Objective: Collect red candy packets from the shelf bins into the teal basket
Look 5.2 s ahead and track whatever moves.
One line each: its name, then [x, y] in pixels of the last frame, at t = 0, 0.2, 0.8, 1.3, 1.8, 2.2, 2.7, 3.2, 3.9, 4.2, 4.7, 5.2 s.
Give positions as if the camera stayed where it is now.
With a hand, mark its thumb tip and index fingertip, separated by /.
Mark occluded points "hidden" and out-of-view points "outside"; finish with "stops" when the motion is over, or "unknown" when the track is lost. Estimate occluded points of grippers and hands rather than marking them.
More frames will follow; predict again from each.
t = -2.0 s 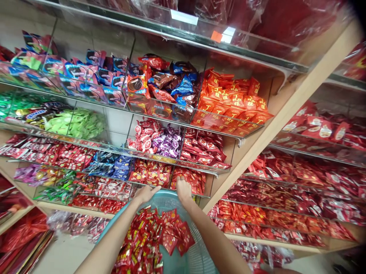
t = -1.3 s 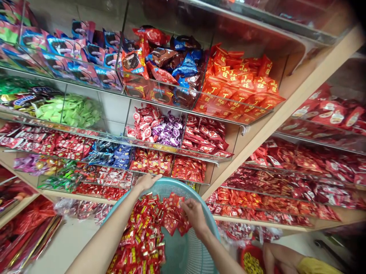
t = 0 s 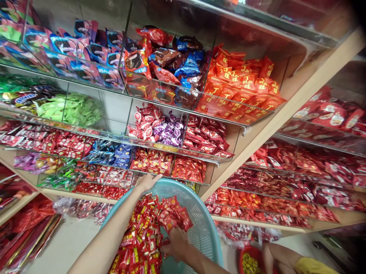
teal plastic basket: [164, 236] [164, 234] [164, 230] [162, 226] [163, 226] [161, 230] [161, 233] [161, 230] [162, 224] [162, 227] [161, 232] [161, 232]
red candy packet: hidden hidden hidden hidden hidden [184, 177] [187, 242] [184, 247] [182, 240] [182, 243] [182, 248] [182, 249]

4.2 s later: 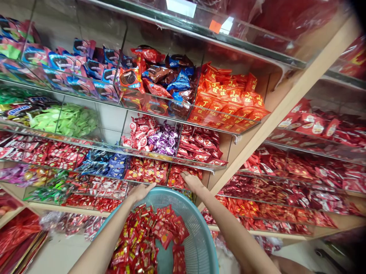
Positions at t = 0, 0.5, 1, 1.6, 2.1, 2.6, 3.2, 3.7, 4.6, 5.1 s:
red candy packet: [179, 260] [179, 266] [179, 267] [179, 268] [178, 264] stops
right hand: [187, 182]/[180, 175] [179, 231]/[183, 207] [180, 238]/[184, 216] [192, 190]/[194, 189] [187, 183]/[193, 179] [189, 184]/[194, 180] [167, 228]/[167, 214] [180, 189]/[180, 187] [176, 186]/[174, 177] [177, 185]/[175, 180]

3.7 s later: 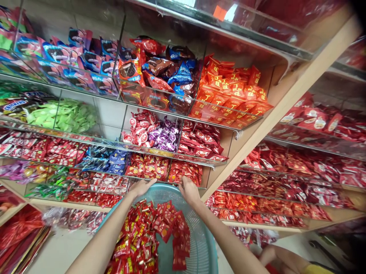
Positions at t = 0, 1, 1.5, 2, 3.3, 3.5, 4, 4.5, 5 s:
teal plastic basket: [158, 240] [158, 235] [158, 237] [157, 239] [156, 221] [156, 230] [159, 237] [157, 229] [157, 226]
red candy packet: hidden hidden hidden hidden [182, 172] [186, 174] [187, 222] hidden hidden
right hand: [180, 185]/[180, 183] [177, 182]/[174, 173] [178, 180]/[175, 176] unknown

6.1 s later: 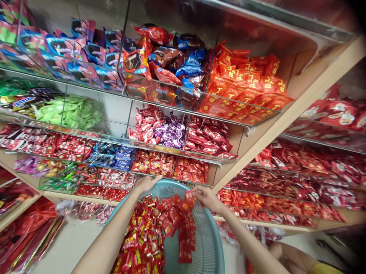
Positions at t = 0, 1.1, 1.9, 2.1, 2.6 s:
right hand: [192, 193]/[193, 195] [180, 228]/[177, 227] [178, 255]/[180, 257] [179, 252]/[179, 253] [188, 199]/[185, 199]

